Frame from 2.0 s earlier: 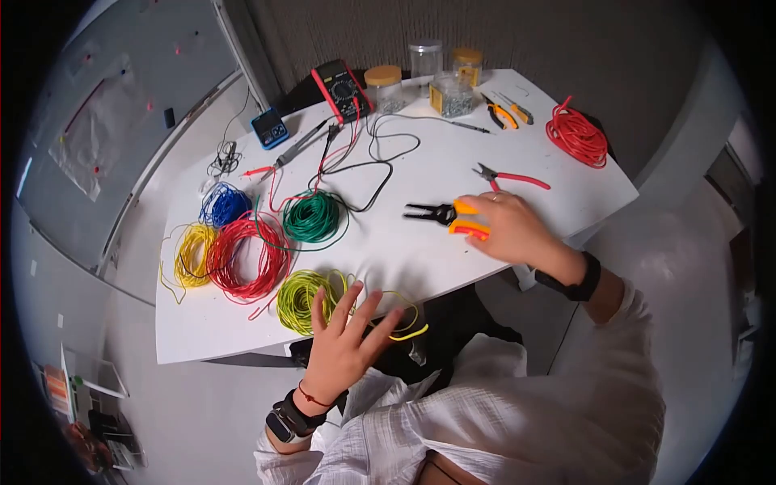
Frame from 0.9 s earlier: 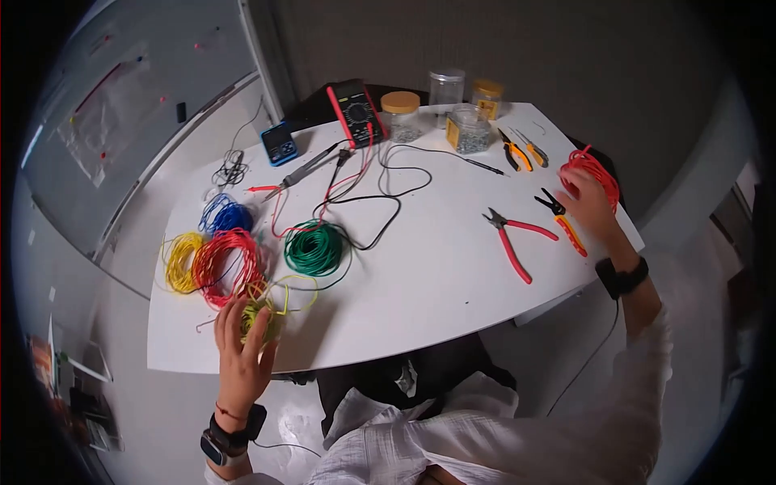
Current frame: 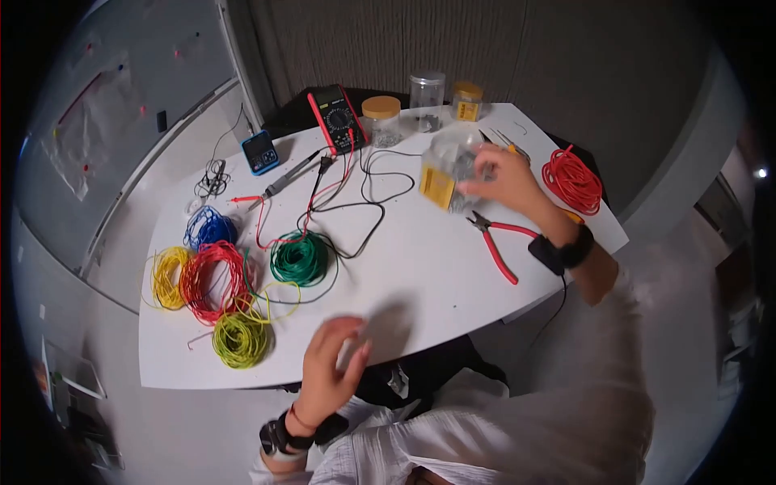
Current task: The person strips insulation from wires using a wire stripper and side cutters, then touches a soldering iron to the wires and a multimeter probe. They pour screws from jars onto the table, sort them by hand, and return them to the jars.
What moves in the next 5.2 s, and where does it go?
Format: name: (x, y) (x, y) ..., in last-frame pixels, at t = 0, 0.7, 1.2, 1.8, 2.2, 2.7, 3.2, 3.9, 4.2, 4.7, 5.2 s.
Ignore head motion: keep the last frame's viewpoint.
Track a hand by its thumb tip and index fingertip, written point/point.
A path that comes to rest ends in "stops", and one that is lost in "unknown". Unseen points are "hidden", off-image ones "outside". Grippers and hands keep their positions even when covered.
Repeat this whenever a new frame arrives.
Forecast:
clear square jar with yellow label: (453, 171) (415, 277) (418, 264) (415, 261) (415, 262) (398, 261) (405, 262) stops
clear square jar with yellow label: (467, 104) (467, 104) (467, 104) (467, 104) (467, 104) (467, 104) (467, 104) (482, 67) (462, 229) (377, 440) (341, 401)
gold jar lid: (468, 90) (468, 90) (468, 90) (468, 90) (468, 90) (468, 90) (468, 90) (510, 65) (506, 175) (397, 459) (490, 318)
bunch of silver screws: (460, 182) (431, 279) (429, 267) (421, 260) (420, 262) (386, 262) (405, 258) stops
left hand: (362, 349)/(359, 326) (381, 278)/(400, 272) (372, 257)/(388, 252) (370, 244)/(389, 239) (373, 246)/(391, 238) (367, 249)/(371, 232) (365, 280)/(366, 250) (356, 322)/(360, 313) (431, 376)/(357, 301) (380, 469)/(386, 387) (353, 447)/(301, 368)
right hand: (463, 186)/(485, 176) (437, 311)/(448, 238) (446, 250)/(424, 245) (440, 242)/(420, 245) (440, 242)/(421, 245) (465, 209)/(451, 201) (461, 95)/(475, 76) (498, 48)/(499, 48) (498, 218)/(473, 146) (410, 475)/(363, 463) (478, 330)/(506, 282)

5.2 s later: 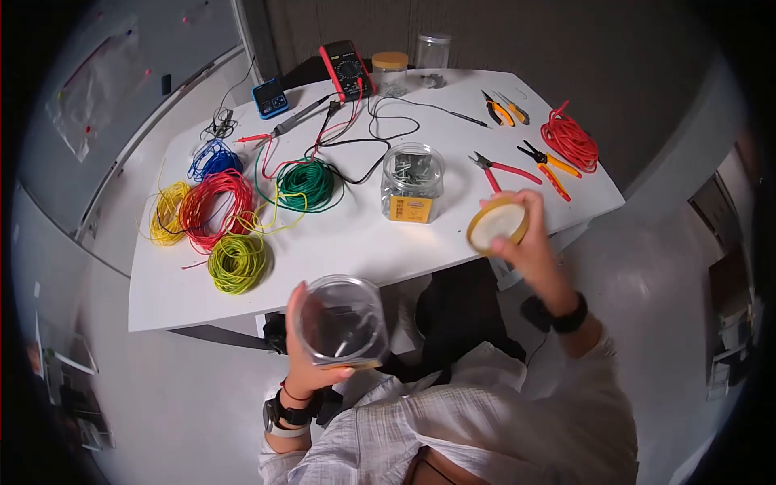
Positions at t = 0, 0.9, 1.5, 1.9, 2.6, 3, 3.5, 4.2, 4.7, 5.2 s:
clear square jar with yellow label: (412, 183) (412, 183) (412, 183) (412, 183) (412, 183) (412, 180) (414, 180) (411, 215) (398, 217) (389, 213)
clear square jar with yellow label: (342, 324) (482, 299) (481, 103) (456, 114) stops
gold jar lid: (498, 226) (371, 248) (371, 248) (369, 245) (366, 245) (364, 246) (359, 243) (353, 250) (353, 249) (357, 243)
bunch of silver screws: (413, 176) (413, 176) (413, 176) (413, 176) (413, 176) (409, 175) (409, 179) (405, 223) (406, 224) (393, 223)
left hand: (354, 373)/(301, 285) (477, 350)/(453, 259) (362, 280)/(355, 256) (382, 276)/(352, 227) (381, 275)/(345, 224) (379, 275)/(348, 226) (375, 275)/(344, 222) (375, 277)/(337, 219) (374, 278)/(338, 220) (375, 270)/(339, 215)
right hand: (487, 242)/(511, 197) (474, 361)/(506, 254) (473, 109)/(504, 90) (452, 126)/(477, 92) (419, 221)/(454, 168) (410, 205)/(434, 140) (412, 211)/(427, 157) (433, 242)/(411, 174) (425, 234)/(387, 182) (421, 224)/(373, 185)

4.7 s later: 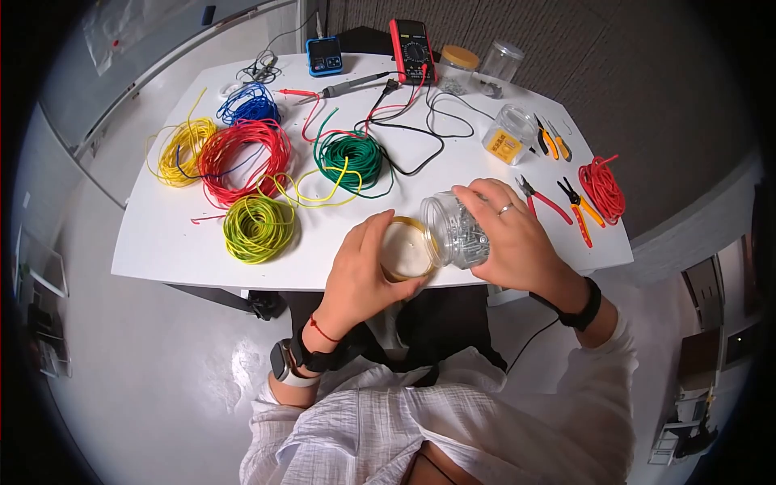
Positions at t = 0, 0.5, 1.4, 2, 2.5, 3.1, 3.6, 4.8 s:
clear square jar with yellow label: (460, 228) (450, 221) (461, 211) (463, 204) (451, 197) (439, 193) (439, 190) (456, 183)
gold jar lid: (406, 250) (409, 243) (417, 235) (420, 231) (417, 229) (414, 228) (416, 225) (417, 219)
bunch of silver screws: (468, 239) (455, 234) (458, 220) (459, 214) (444, 209) (433, 205) (427, 210) (445, 199)
left hand: (413, 281)/(395, 213) (414, 272)/(395, 207) (421, 263)/(400, 203) (425, 260)/(403, 199) (424, 259)/(396, 193) (421, 253)/(394, 190) (423, 249)/(396, 182) (425, 245)/(399, 188)
right hand: (478, 251)/(463, 192) (476, 240)/(447, 190) (481, 228)/(465, 175) (478, 229)/(471, 166) (472, 218)/(447, 169) (466, 209)/(427, 178) (466, 201)/(425, 175) (475, 203)/(459, 149)

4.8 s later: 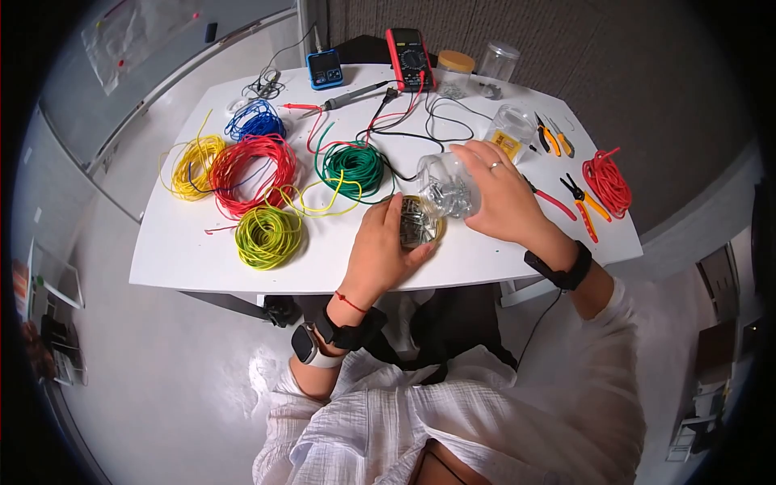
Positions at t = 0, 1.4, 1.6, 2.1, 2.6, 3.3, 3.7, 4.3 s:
clear square jar with yellow label: (451, 186) (476, 166) (486, 162) (528, 170) (496, 154) (519, 152) (518, 154) (515, 142)
gold jar lid: (416, 222) (381, 235) (381, 235) (373, 236) (364, 238) (362, 238) (363, 237) hidden
left hand: (426, 246)/(398, 193) (396, 256)/(367, 210) (394, 255)/(367, 210) unknown
right hand: (472, 204)/(452, 153) (493, 177)/(460, 159) (506, 174)/(472, 153) (522, 197)/(551, 145) (500, 181)/(474, 166) (509, 166)/(547, 132) (509, 169)/(541, 146) (507, 154)/(534, 138)

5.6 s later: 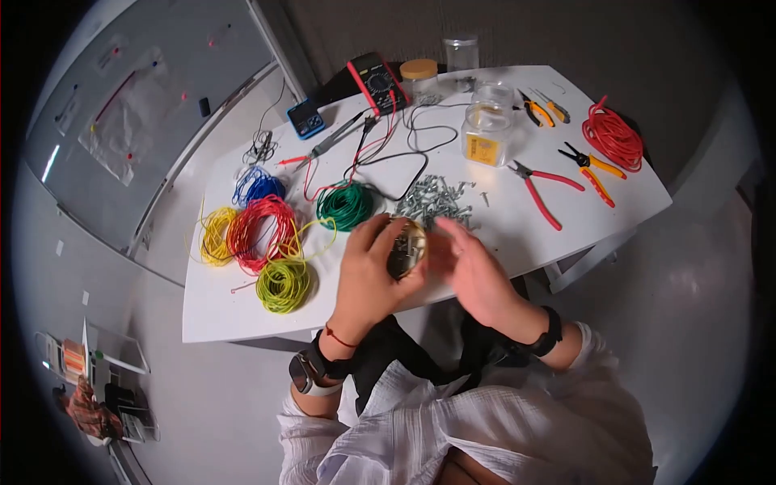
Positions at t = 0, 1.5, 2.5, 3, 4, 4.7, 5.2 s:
clear square jar with yellow label: (492, 101) (492, 101) (492, 101) (492, 101) (486, 96) (485, 55) (380, 339)
gold jar lid: (404, 249) (477, 178) (506, 151) (492, 79) (484, 85) (500, 33) (416, 344)
left hand: (416, 265)/(399, 222) (423, 288)/(428, 243) (428, 286)/(433, 244) (374, 299)/(374, 269) (365, 294)/(361, 263) (365, 296)/(356, 268) (396, 358)/(377, 276)
right hand: (458, 233)/(442, 220) (473, 157)/(467, 162) (521, 115)/(490, 128) (487, 96)/(479, 64) (475, 104)/(473, 77) (487, 56)/(484, 20) (432, 367)/(382, 375)

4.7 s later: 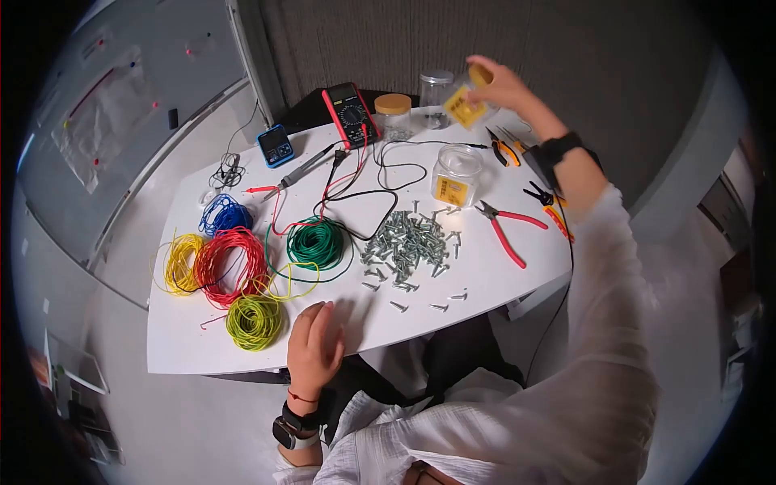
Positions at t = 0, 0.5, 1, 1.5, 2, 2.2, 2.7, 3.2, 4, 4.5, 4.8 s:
clear square jar with yellow label: (468, 102) (362, 379) (363, 390) (359, 346) (368, 349) (370, 350) (370, 369) (370, 341) (370, 362) (377, 356) (396, 350)
gold jar lid: (481, 76) (402, 385) (408, 393) (402, 336) (402, 331) (399, 334) (411, 372) (406, 320) (413, 363) (415, 343) (444, 347)
left hand: (339, 335)/(331, 308) (382, 398)/(353, 317) (360, 384)/(377, 334) (364, 382)/(320, 326) (372, 384)/(326, 329) (339, 357)/(339, 315) (356, 339)/(390, 330) (372, 377)/(323, 320) (333, 349)/(365, 313) (372, 386)/(335, 332) (371, 370)/(362, 305)
right hand: (466, 99)/(467, 62) (416, 403)/(377, 417) (430, 426)/(407, 436) (392, 376)/(375, 320) (404, 349)/(386, 296) (391, 369)/(374, 325) (416, 398)/(400, 407) (395, 343)/(380, 291) (411, 397)/(385, 371) (414, 361)/(393, 327) (435, 387)/(416, 313)

